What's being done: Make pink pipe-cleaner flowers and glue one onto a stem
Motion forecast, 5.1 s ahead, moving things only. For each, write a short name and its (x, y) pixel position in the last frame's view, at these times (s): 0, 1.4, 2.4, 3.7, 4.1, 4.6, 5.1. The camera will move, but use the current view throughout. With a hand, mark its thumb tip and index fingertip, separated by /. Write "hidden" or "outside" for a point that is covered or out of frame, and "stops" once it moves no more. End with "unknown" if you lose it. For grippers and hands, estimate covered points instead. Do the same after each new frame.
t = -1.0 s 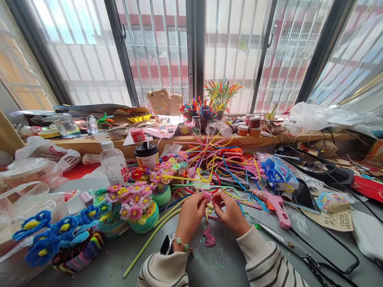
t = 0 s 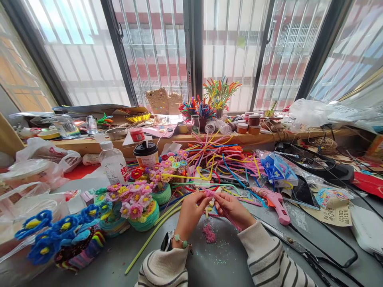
left hand: (210, 198)/(211, 201) (213, 199)/(214, 210) (211, 197)/(213, 209) (209, 196)/(209, 202) (207, 194)/(209, 199) (205, 192)/(206, 197) (206, 193)/(208, 200)
right hand: (216, 195)/(214, 201) (216, 200)/(207, 191) (229, 190)/(222, 183) (212, 198)/(209, 201) (212, 197)/(209, 205) (212, 199)/(210, 200) (211, 196)/(213, 206)

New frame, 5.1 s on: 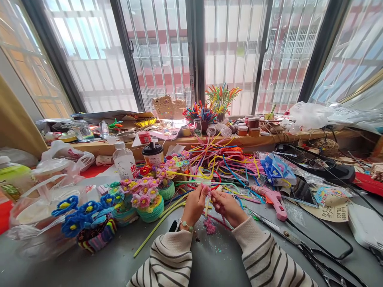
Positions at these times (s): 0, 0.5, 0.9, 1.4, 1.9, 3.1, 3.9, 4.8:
left hand: (207, 188)/(209, 195) (205, 187)/(208, 198) (198, 182)/(201, 192) (204, 185)/(205, 193) (209, 188)/(211, 199) (204, 187)/(206, 199) (206, 190)/(209, 204) (207, 194)/(208, 203)
right hand: (211, 190)/(213, 200) (211, 193)/(210, 194) (217, 190)/(214, 191) (214, 193)/(211, 187) (213, 194)/(209, 189) (207, 195)/(206, 199) (209, 198)/(206, 191) (212, 200)/(205, 189)

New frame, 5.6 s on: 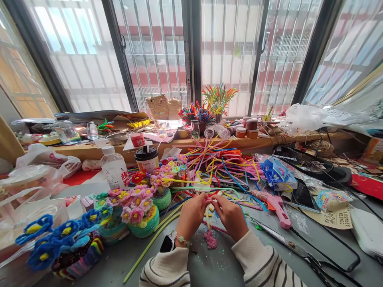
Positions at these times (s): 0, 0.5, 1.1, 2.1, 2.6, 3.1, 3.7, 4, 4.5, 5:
pink pipe-cleaner bundle (flower): (209, 199) (211, 196) (211, 198) (214, 201) (218, 209) (217, 209) (214, 204) (212, 201) (211, 211) (208, 208)
left hand: (209, 200)/(209, 202) (210, 200)/(211, 200) (211, 200)/(212, 202) (212, 199)/(212, 205) (216, 205)/(215, 212) (217, 205)/(219, 214) (214, 202)/(216, 209) (213, 202)/(214, 193) (214, 207)/(211, 218) (213, 205)/(206, 221)
right hand: (214, 202)/(210, 198) (215, 203)/(212, 200) (214, 203)/(211, 202) (219, 201)/(217, 208) (218, 206)/(219, 219) (218, 206)/(219, 216) (216, 203)/(215, 210) (215, 205)/(215, 207) (213, 214)/(214, 215) (214, 212)/(213, 213)

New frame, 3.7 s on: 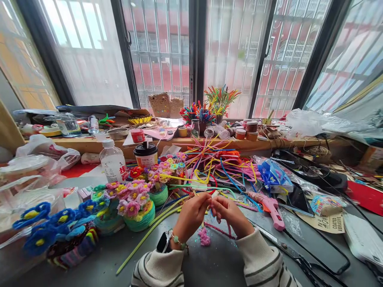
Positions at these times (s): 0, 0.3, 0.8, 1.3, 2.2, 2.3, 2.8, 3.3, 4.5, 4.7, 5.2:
pink pipe-cleaner bundle (flower): (210, 203) (208, 199) (207, 209) (204, 206) (206, 202) (207, 202) (205, 198) (200, 194) (196, 195) (197, 193) (203, 195)
left hand: (210, 201)/(212, 207) (208, 200)/(210, 192) (209, 205)/(206, 216) (208, 203)/(200, 219) (212, 212)/(211, 206) (213, 214)/(211, 207) (213, 207)/(209, 207) (209, 200)/(205, 202) (202, 199)/(200, 204) (202, 198)/(200, 202) (209, 207)/(212, 199)
right hand: (212, 201)/(210, 208) (210, 203)/(210, 206) (208, 212)/(209, 213) (209, 211)/(209, 211) (210, 213)/(215, 219) (211, 215)/(216, 220) (210, 214)/(211, 217) (206, 209)/(206, 211) (204, 207)/(206, 211) (204, 208)/(204, 210) (209, 210)/(211, 216)

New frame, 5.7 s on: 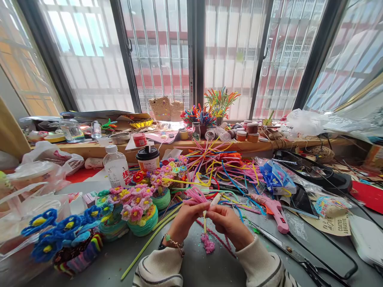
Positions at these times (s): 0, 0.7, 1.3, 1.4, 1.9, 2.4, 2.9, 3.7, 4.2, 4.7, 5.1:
pink pipe-cleaner bundle (flower): (198, 198) (196, 200) (196, 200) (196, 199) (208, 203) (205, 198) (204, 198) (202, 199) (205, 196) (208, 197) (204, 197)
left hand: (209, 204)/(205, 210) (208, 203)/(204, 207) (205, 202)/(202, 208) (207, 202)/(208, 202) (213, 214)/(216, 210) (212, 208)/(211, 213) (210, 207)/(208, 212) (209, 203)/(208, 210) (211, 203)/(210, 207) (213, 203)/(218, 204) (210, 202)/(211, 206)
right hand: (208, 213)/(209, 218) (203, 211)/(202, 215) (203, 210)/(203, 217) (204, 209)/(203, 216) (214, 217)/(212, 226) (210, 215)/(207, 222) (207, 217)/(203, 221) (204, 215)/(203, 219) (207, 210)/(205, 212) stops

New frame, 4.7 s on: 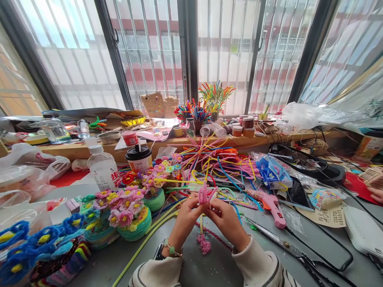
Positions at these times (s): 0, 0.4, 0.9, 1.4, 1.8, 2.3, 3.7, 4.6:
pink pipe-cleaner bundle (flower): (203, 196) (199, 196) (197, 194) (196, 193) (194, 194) (191, 200) (201, 194) (176, 188)
left hand: (209, 202)/(214, 202) (206, 201)/(206, 205) (203, 199)/(206, 200) (203, 198)/(205, 202) (201, 198)/(204, 199) (192, 192)/(196, 197) (205, 202)/(210, 197) (179, 189)/(182, 192)
right hand: (203, 208)/(202, 213) (203, 206)/(200, 211) (208, 200)/(206, 216) (203, 207)/(202, 215) (204, 208)/(202, 216) (205, 205)/(203, 218) (209, 203)/(206, 213) (231, 220)/(228, 215)

